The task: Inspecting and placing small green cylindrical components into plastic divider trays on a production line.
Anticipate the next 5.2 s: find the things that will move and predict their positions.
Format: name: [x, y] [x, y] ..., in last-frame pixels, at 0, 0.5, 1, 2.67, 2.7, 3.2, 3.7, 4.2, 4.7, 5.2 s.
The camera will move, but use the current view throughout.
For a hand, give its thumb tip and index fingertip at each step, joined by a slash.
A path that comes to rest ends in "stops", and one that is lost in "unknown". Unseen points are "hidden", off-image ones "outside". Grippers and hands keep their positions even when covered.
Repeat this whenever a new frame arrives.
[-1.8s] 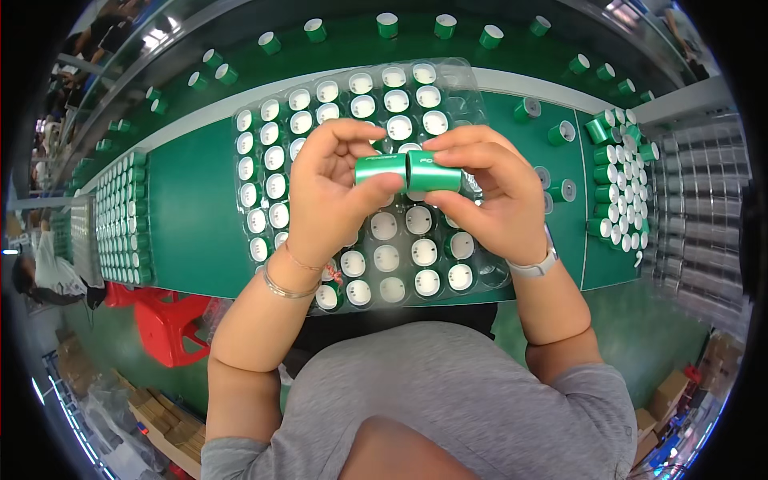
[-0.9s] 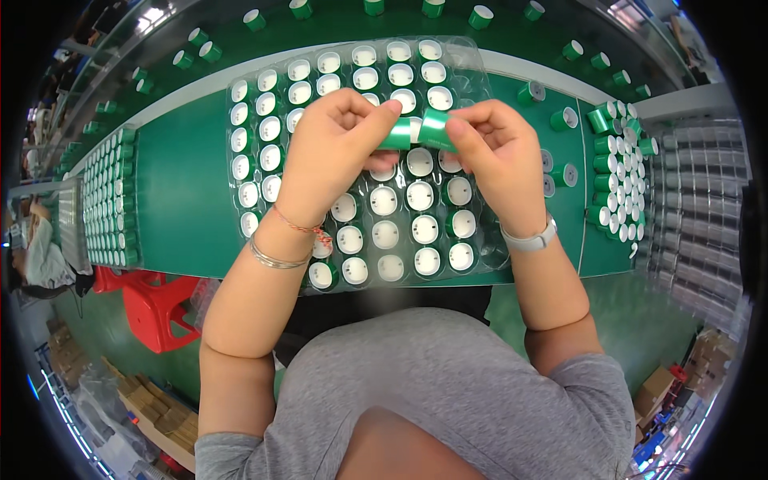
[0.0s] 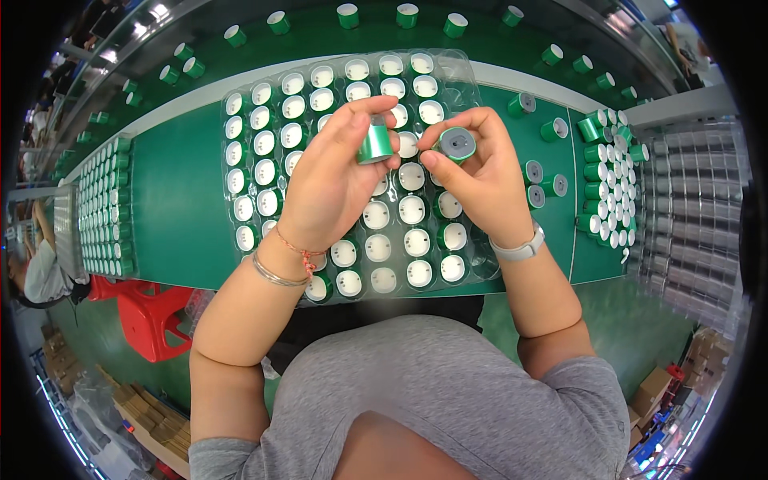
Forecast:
green cylinder with white and gray ends: [373, 142] [386, 135] [405, 152] [401, 122] [400, 121] [455, 87] stops
green cylinder with white and gray ends: [455, 145] [447, 141] [443, 151] [452, 62] stops
left hand: [360, 124]/[390, 97] [396, 164]/[382, 72] [401, 175]/[390, 75] [397, 138]/[368, 73] [399, 141]/[367, 71] [388, 140]/[351, 67] [378, 140]/[360, 77] [513, 236]/[538, 210] [576, 231]/[587, 204] [581, 223]/[577, 182]
right hand: [424, 158]/[438, 119] [431, 168]/[442, 109] [421, 182]/[439, 120] [426, 109]/[410, 71] [413, 117]/[394, 91] [455, 101]/[451, 65] [533, 77]/[539, 34] [604, 260]/[621, 257] [596, 242]/[614, 230] [598, 246]/[616, 234]

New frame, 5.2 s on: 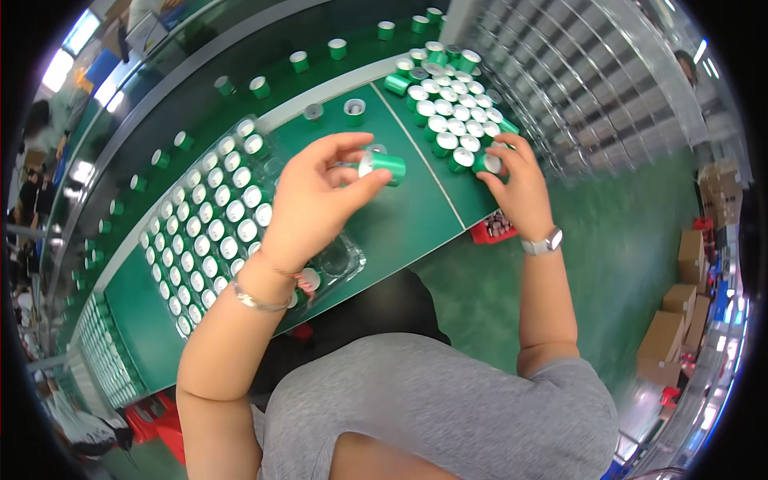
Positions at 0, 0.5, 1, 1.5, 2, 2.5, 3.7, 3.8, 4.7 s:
green cylinder with white and gray ends: [383, 168] [223, 210] [186, 207] [193, 216] [195, 217] [195, 224] [221, 224] [221, 223] [201, 213]
green cylinder with white and gray ends: [487, 163] [294, 155] [217, 184] [216, 199] [218, 200] [215, 207] [237, 209] [237, 209] [232, 189]
left hand: [382, 175]/[370, 143] [214, 214]/[222, 193] [190, 215]/[180, 187] [209, 225]/[186, 199] [212, 226]/[188, 199] [208, 223]/[188, 203] [202, 208]/[223, 224] [202, 206]/[222, 224] [195, 217]/[198, 185]
right hand: [482, 175]/[491, 151] [298, 167]/[292, 126] [224, 197]/[214, 171] [235, 211]/[207, 178] [238, 210]/[207, 177] [227, 218]/[206, 185] [227, 190]/[242, 200] [228, 189]/[244, 197] [221, 205]/[218, 185]

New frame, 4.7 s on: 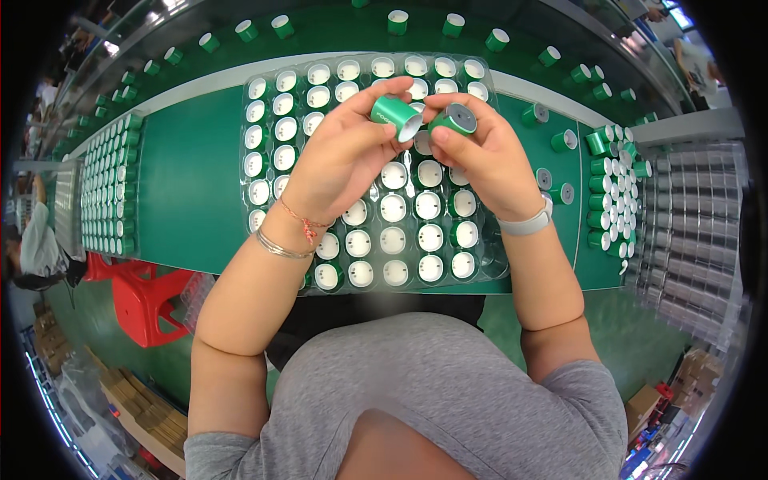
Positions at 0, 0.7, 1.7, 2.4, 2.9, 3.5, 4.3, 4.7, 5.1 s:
green cylinder with white and gray ends: [396, 116] [402, 114] [400, 112] [395, 111] [421, 113] [493, 141] stops
green cylinder with white and gray ends: [454, 122] [440, 114] [433, 116] [515, 96] [503, 105] [488, 117] stops
green cylinder with white and gray ends: [497, 40] [497, 40] [497, 40] [497, 40] [497, 40] [497, 40] [497, 40] [447, 42] [397, 49]
green cylinder with white and gray ends: [601, 92] [601, 92] [601, 92] [601, 92] [601, 92] [601, 92] [571, 63] [578, 73] [598, 108]
left hand: [391, 116]/[408, 82] [408, 142]/[391, 57] [402, 140]/[393, 62] [401, 126]/[398, 81] [413, 132]/[406, 79] [436, 164]/[438, 105] [398, 35]/outside [415, 32]/[420, 20] [415, 75]/[407, 57]
right hand: [434, 130]/[426, 101] [441, 137]/[435, 84] [439, 139]/[426, 91] [512, 110]/[523, 80] [489, 138]/[479, 97] [493, 158]/[499, 126] [546, 64]/[559, 45] [562, 75]/[568, 46] [543, 127]/[536, 92]

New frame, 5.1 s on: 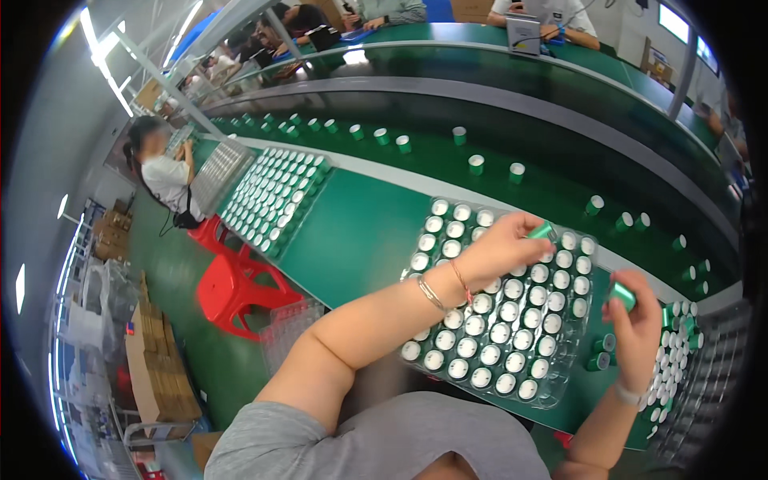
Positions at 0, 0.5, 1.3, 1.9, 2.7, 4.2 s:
green cylinder with white and gray ends: [540, 233] [540, 274] [532, 269] [540, 283] [541, 282] [518, 291]
green cylinder with white and gray ends: [622, 296] [566, 301] [573, 282] [580, 294] [579, 292] [562, 290]
left hand: [545, 246]/[544, 227] [547, 290]/[556, 260] [523, 288]/[535, 254] [528, 301]/[542, 266] [529, 298]/[544, 262] [525, 295]/[525, 292]
right hand: [612, 301]/[615, 275] [570, 309]/[583, 278] [555, 304]/[571, 270] [552, 309]/[565, 279] [549, 310]/[575, 271] [538, 311]/[549, 285]

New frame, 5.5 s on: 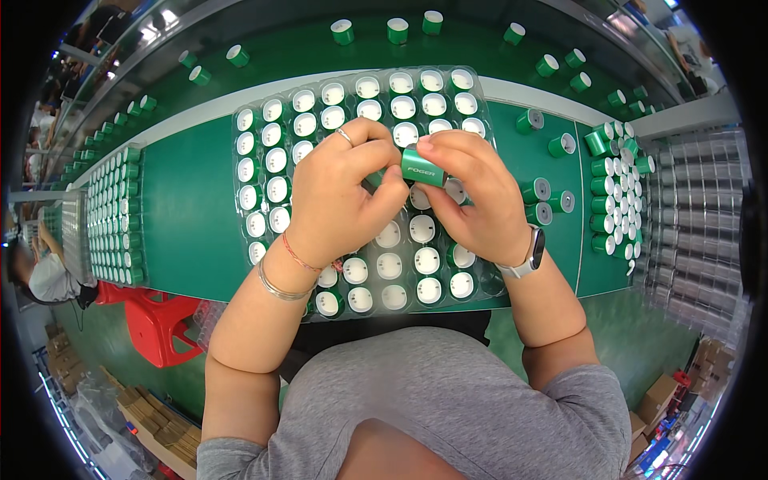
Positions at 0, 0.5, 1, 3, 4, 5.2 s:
green cylinder with white and gray ends: [373, 179] [355, 160] [382, 143] [386, 137] [385, 133] [416, 186]
green cylinder with white and gray ends: hidden [430, 164] [444, 155] [441, 137] [441, 140] [446, 171]
left hand: [393, 171]/[393, 168] [376, 154]/[387, 155] [397, 157]/[399, 129] [389, 147]/[381, 123] [402, 153]/[363, 74] [423, 206]/[364, 105]

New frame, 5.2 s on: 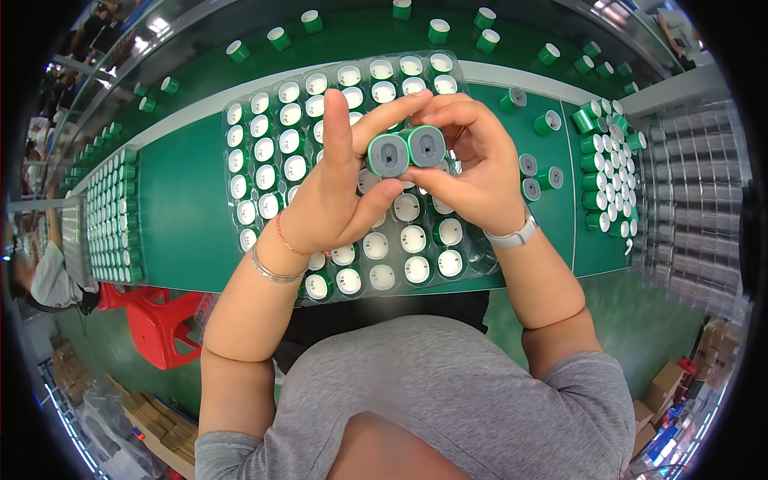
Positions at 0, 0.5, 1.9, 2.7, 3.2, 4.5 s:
green cylinder with white and gray ends: [389, 154] [395, 144] [390, 132] [393, 126] [394, 133] [415, 134]
green cylinder with white and gray ends: [425, 145] [433, 140] [448, 134] [440, 149] [477, 157] [456, 153]
left hand: [401, 179]/[330, 77] [400, 177]/[345, 63] [398, 161]/[355, 77] [395, 147]/[328, 94] [393, 156]/[314, 100] [397, 132]/[406, 120]
right hand: [409, 173]/[422, 119] [412, 165]/[438, 115] [428, 146]/[428, 108] [435, 160]/[389, 132] [458, 166]/[444, 107] [418, 159]/[413, 116]

